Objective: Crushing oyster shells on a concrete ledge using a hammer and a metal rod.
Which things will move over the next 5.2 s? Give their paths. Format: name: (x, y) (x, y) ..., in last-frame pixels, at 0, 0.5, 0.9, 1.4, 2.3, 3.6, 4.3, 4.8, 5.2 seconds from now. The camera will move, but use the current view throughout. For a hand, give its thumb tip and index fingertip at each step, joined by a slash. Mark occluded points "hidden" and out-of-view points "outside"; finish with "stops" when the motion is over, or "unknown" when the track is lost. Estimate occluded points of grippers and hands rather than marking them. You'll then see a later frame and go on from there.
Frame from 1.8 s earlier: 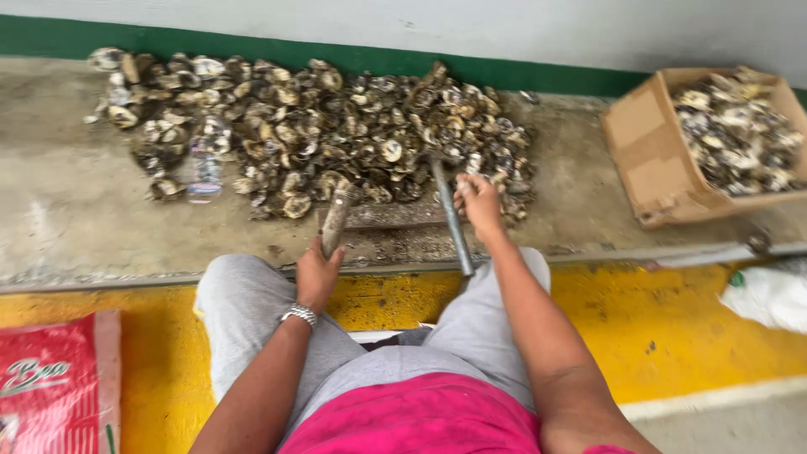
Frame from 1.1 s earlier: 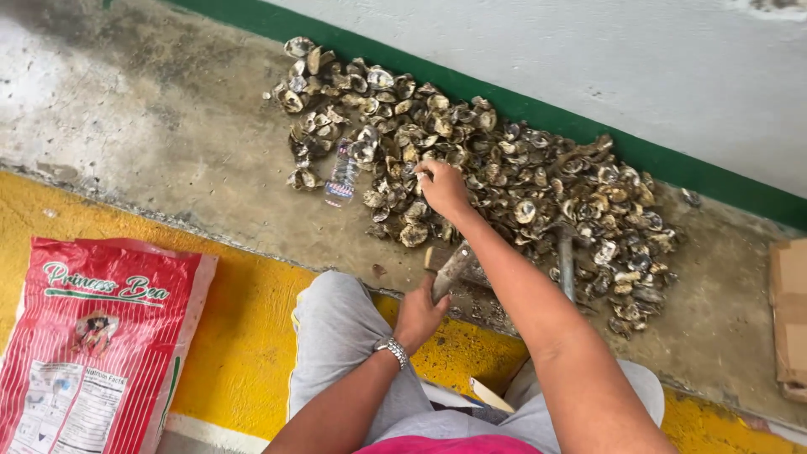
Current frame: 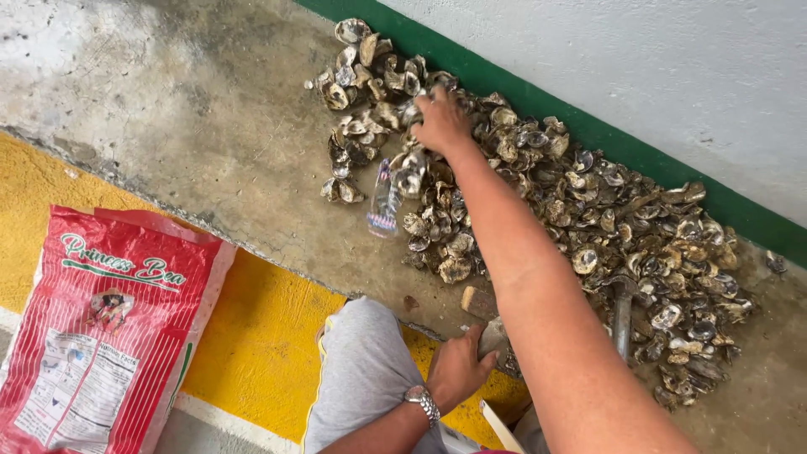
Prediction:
metal-handled claw hammer: (623, 322) (623, 322) (623, 322) (623, 322) (609, 382) (572, 435) (578, 437) (572, 436) (611, 391)
short thick metal rod: (492, 335) (507, 321) (487, 306) (498, 333) (511, 351) (517, 368) (514, 363) (511, 361) (503, 352)
pale oyster shell: (417, 108) (500, 191) (567, 345) (536, 349) (536, 349) hidden hidden hidden hidden
left hand: (494, 352)/(480, 329) (495, 356)/(480, 334) (489, 343)/(472, 320) (489, 366)/(470, 339) (499, 382)/(477, 346) (501, 395)/(481, 370) (499, 386)/(480, 367) (496, 387)/(480, 366) (488, 384)/(471, 366)
right hand: (418, 132)/(416, 99) (494, 194)/(505, 168) (552, 344)/(555, 327) (575, 353)/(566, 332) (614, 425)/(614, 398) outside/(576, 446) outside/(584, 441) outside/(571, 431) (602, 405)/(629, 373)

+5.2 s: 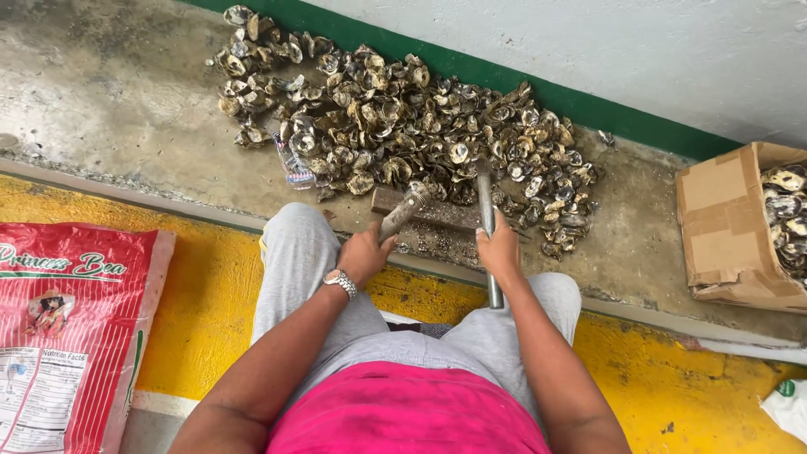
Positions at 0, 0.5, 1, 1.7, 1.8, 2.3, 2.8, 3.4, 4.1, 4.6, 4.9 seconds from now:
short thick metal rod: (400, 214) (417, 233) (414, 226) (393, 208) (379, 199) (385, 193) (391, 198) (395, 206) (391, 212) (387, 200) (377, 185)
pale oyster shell: hidden (444, 204) (445, 191) (450, 185) (447, 187) (528, 200) hidden hidden hidden hidden hidden
white and dark purple oyster shell: hidden hidden hidden hidden hidden hidden hidden (310, 96) (295, 85) (348, 133) (437, 180)
left hand: (394, 240)/(381, 237) (403, 249)/(389, 232) (400, 247)/(390, 225) (392, 232)/(380, 212) (382, 223)/(368, 208) (388, 218)/(371, 204) (394, 219)/(377, 208) (400, 223)/(389, 224) (402, 221)/(392, 221) (392, 218)/(377, 215) (384, 205)/(379, 210)
right hand: (483, 234)/(495, 207) (477, 199)/(472, 187) (440, 194)/(446, 183) (453, 189)/(456, 176) (451, 191)/(460, 173) (539, 201)/(533, 191) (577, 202)/(576, 199) (359, 126)/(354, 121) (304, 102)/(306, 98) (368, 133)/(357, 121) (454, 182)/(448, 167)

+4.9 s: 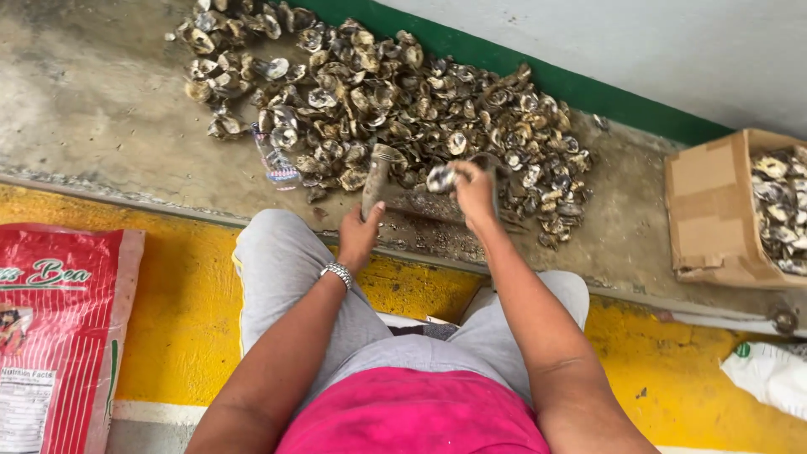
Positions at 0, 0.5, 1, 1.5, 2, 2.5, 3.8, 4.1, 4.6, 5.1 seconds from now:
metal-handled claw hammer: (494, 202) (494, 202) (492, 216) (487, 214) (487, 234) (496, 219) (482, 228) (477, 231) (500, 221) (494, 211)
short thick metal rod: (375, 183) (388, 193) (400, 202) (411, 199) (428, 187) (427, 187) (424, 193) (424, 194) (417, 201) (403, 210)
white and dark purple oyster shell: (440, 179) (429, 206) stops
left hand: (383, 205)/(376, 209) (388, 215)/(382, 224) (399, 223)/(376, 215) (407, 218)/(383, 218) (403, 210)/(390, 207) (402, 207)/(392, 204) (397, 213)/(389, 212) (399, 211)/(390, 211) (405, 230)/(383, 224) (400, 240)/(381, 241)
right hand: (455, 179)/(448, 163) (432, 200)/(423, 178) (489, 220)/(509, 204) (485, 221)/(494, 211) (494, 248)/(499, 220) (496, 241)/(505, 211) (484, 250)/(488, 227) (478, 251)/(486, 224) (502, 225)/(510, 202) (450, 207)/(456, 189)

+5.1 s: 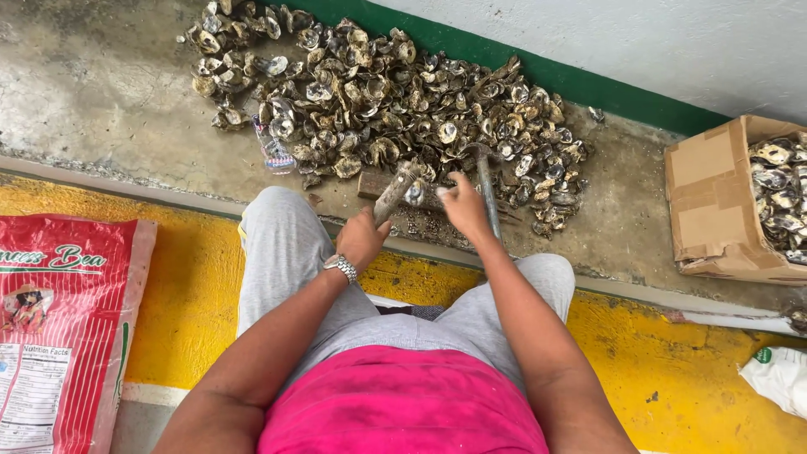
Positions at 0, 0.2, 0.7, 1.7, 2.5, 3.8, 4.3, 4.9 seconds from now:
short thick metal rod: (392, 195) (394, 189) (374, 182) (383, 190) (383, 203) (372, 170) (382, 186) (401, 166)
whitish oyster shell: hidden hidden hidden hidden (256, 28) (372, 97) (423, 176) (435, 180)
left hand: (389, 225)/(372, 226) (391, 222)/(373, 220) (376, 211)/(363, 209) (386, 215)/(374, 216) (393, 216)/(383, 218) (381, 201)/(372, 202) (380, 208)/(365, 206) (390, 203)/(373, 190)
right hand: (440, 194)/(448, 177) (425, 188)/(424, 173) (426, 189)/(427, 169) (423, 177)/(416, 172) (304, 92)/(299, 85) (412, 154)/(412, 138) (444, 204)/(408, 180) (485, 186)/(502, 175)

